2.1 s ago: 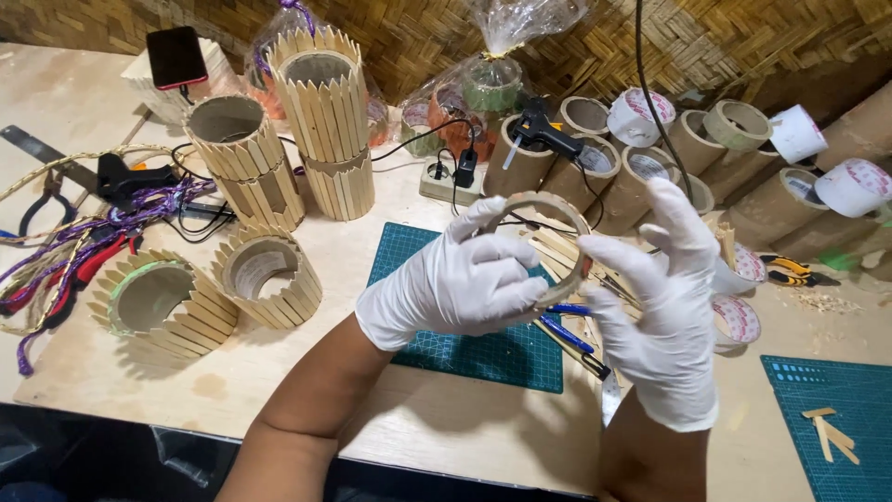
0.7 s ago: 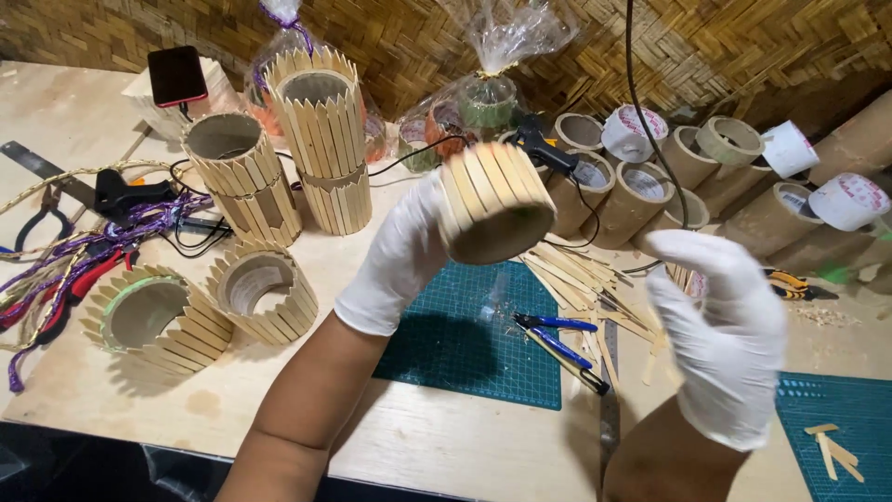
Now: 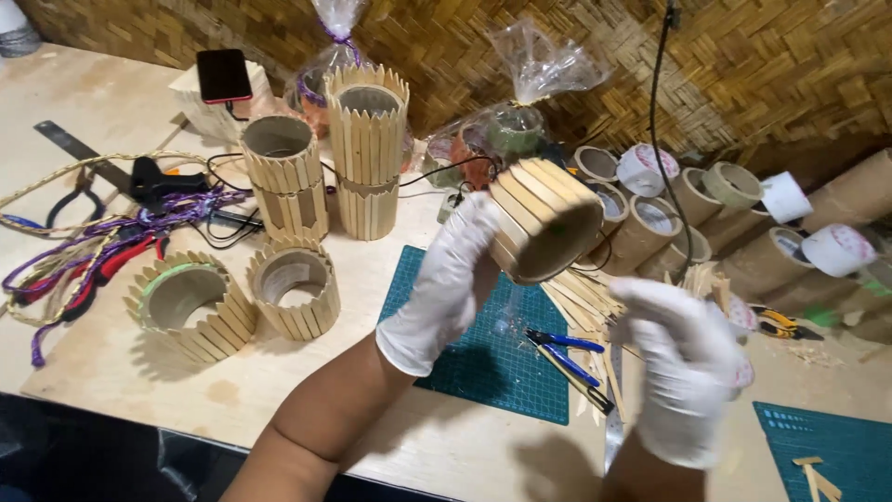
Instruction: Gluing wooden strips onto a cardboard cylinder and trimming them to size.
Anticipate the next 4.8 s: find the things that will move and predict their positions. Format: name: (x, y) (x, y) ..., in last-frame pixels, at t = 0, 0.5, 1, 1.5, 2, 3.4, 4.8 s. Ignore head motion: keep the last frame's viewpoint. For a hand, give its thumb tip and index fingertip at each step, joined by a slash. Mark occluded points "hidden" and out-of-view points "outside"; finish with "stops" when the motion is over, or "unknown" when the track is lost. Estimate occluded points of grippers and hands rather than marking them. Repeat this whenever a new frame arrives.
cardboard ring covered with wooden sticks: (545, 220) (562, 263) (281, 271) (388, 337) (467, 390) (497, 240) (445, 248)
cardboard ring covered with wooden sticks: (282, 153) (282, 153) (282, 153) (282, 153) (282, 153) (282, 153) outside
left hand: (494, 212)/(501, 194) (565, 296)/(557, 248) (218, 277)/(245, 263) (366, 367)/(368, 318) (446, 446)/(465, 407) (460, 245)/(479, 221) outside
right hand: (626, 313)/(628, 283) (574, 340)/(583, 334) unknown

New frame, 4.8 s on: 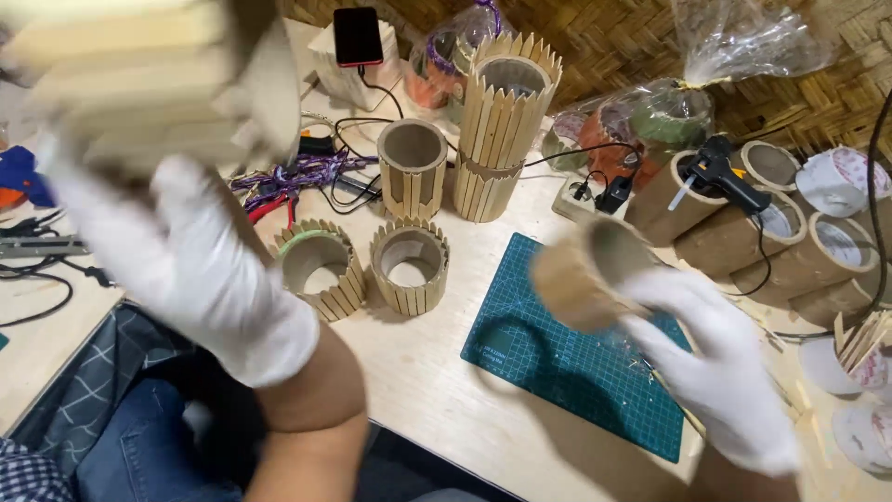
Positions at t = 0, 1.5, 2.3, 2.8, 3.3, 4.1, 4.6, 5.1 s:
cardboard ring covered with wooden sticks: (592, 275) (415, 137) (429, 138) (438, 138) stops
cardboard ring covered with wooden sticks: (160, 81) (141, 138) (479, 203) (656, 358) (741, 383) (677, 326) (736, 297) (733, 316)
blue-handled cutters: (685, 382) (685, 382) (685, 382) (685, 382) (695, 383) (708, 384) (855, 391) (814, 374)
left hand: (194, 160)/(121, 117) (119, 258)/(114, 192) (416, 282)/(422, 301) (626, 407)/(638, 395) (716, 444)/(728, 291) (678, 364)/(684, 282) (726, 354)/(732, 223) (729, 372)/(737, 243)
right hand: (624, 317)/(622, 298) (420, 155)/(418, 145) (609, 258)/(608, 149) (724, 460)/(721, 278) (773, 445)/(809, 320) (728, 414)/(716, 355) (827, 398)/(845, 321) (748, 377)/(792, 313)

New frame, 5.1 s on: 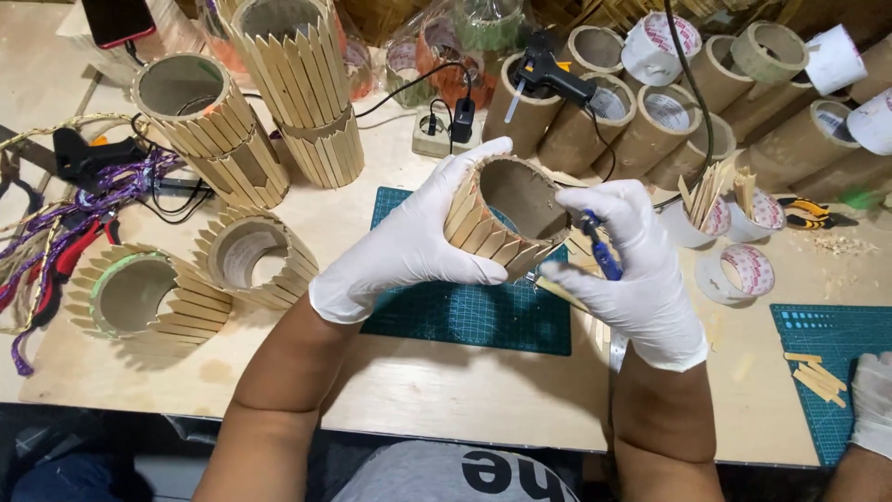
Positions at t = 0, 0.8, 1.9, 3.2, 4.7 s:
cardboard ring covered with wooden sticks: (507, 216) (499, 176) (484, 179) (469, 160) (469, 155)
blue-handled cutters: (599, 245) (591, 233) (573, 248) (540, 210) (541, 213)
left hand: (508, 272)/(505, 141) (503, 224)/(462, 118) (503, 236)/(467, 123) (498, 210)/(459, 112) (487, 196)/(445, 108)
right hand: (543, 268)/(565, 196) (549, 232)/(556, 177) (548, 265)/(556, 209) (525, 224)/(520, 186) (520, 220)/(526, 191)

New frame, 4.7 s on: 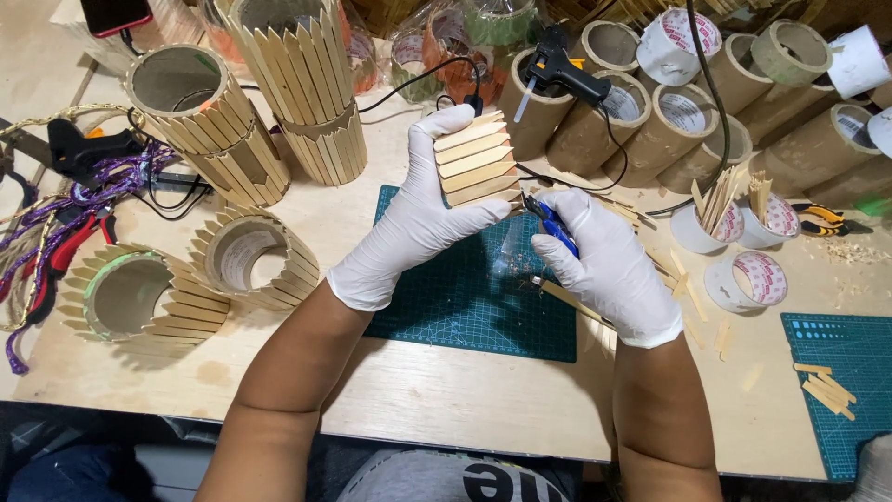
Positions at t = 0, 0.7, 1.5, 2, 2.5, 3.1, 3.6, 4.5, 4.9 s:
blue-handled cutters: (551, 223) (540, 214) (546, 219) (541, 218) (547, 219) (550, 222) (537, 209) (535, 200) (537, 199)
left hand: (495, 205)/(452, 112) (499, 203)/(457, 114) (505, 205)/(469, 124) (502, 202)/(469, 123) (499, 205)/(469, 131) (503, 208)/(473, 139) (493, 190)/(470, 131) (497, 196)/(478, 140) (497, 182)/(449, 98)
right hand: (529, 230)/(535, 200) (522, 215)/(529, 207) (537, 229)/(527, 206) (527, 221)/(530, 220) (539, 235)/(529, 219) (538, 239)/(535, 221) (523, 215)/(525, 214) (523, 206)/(522, 205) (536, 196)/(516, 211)

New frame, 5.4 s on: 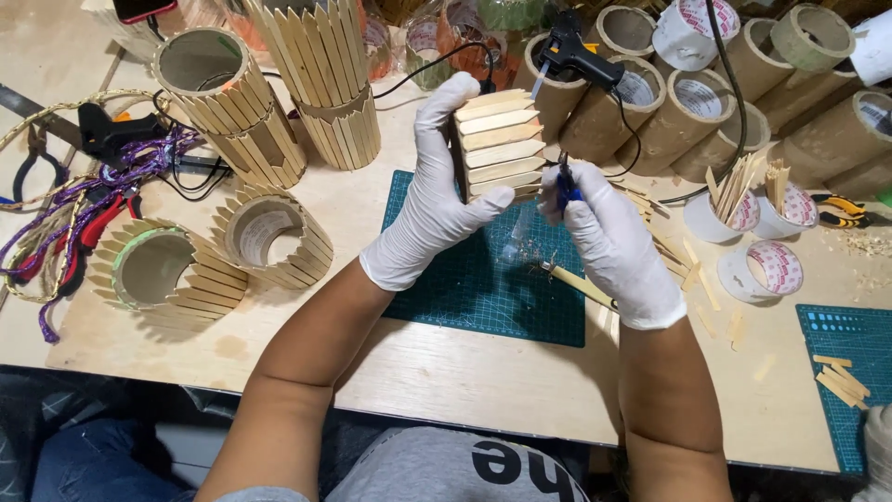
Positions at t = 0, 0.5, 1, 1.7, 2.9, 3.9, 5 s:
blue-handled cutters: (566, 185) (559, 202) (552, 194) (551, 193) (546, 182) (564, 212) (558, 203)
left hand: (506, 197)/(463, 87) (504, 204)/(483, 113) (502, 187)/(482, 111) (501, 201)/(488, 128) (497, 194)/(478, 122) (492, 179)/(456, 97) (506, 175)/(470, 101)
right hand: (568, 207)/(542, 186) (561, 222)/(544, 220) (538, 202)/(538, 184) (558, 209)/(532, 212) (542, 192)/(529, 196) (534, 223)/(550, 167) (531, 207)/(549, 192)

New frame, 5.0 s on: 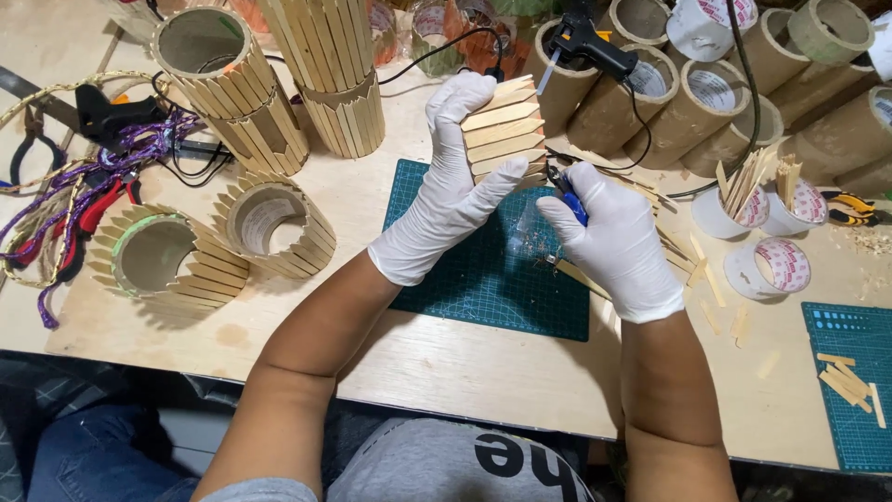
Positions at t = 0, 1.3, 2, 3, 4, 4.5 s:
blue-handled cutters: (569, 197) (570, 201) (575, 192) (568, 191) (572, 190) (588, 153)
left hand: (519, 166)/(483, 89) (529, 176)/(496, 96) (529, 186)/(500, 104) (531, 181)/(500, 106) (530, 191)/(508, 121) (530, 181)/(503, 108)
right hand: (542, 200)/(560, 185) (544, 203)/(558, 184) (562, 201)/(560, 195) (547, 192)/(555, 183) (553, 196)/(557, 196) (559, 162)/(555, 154)

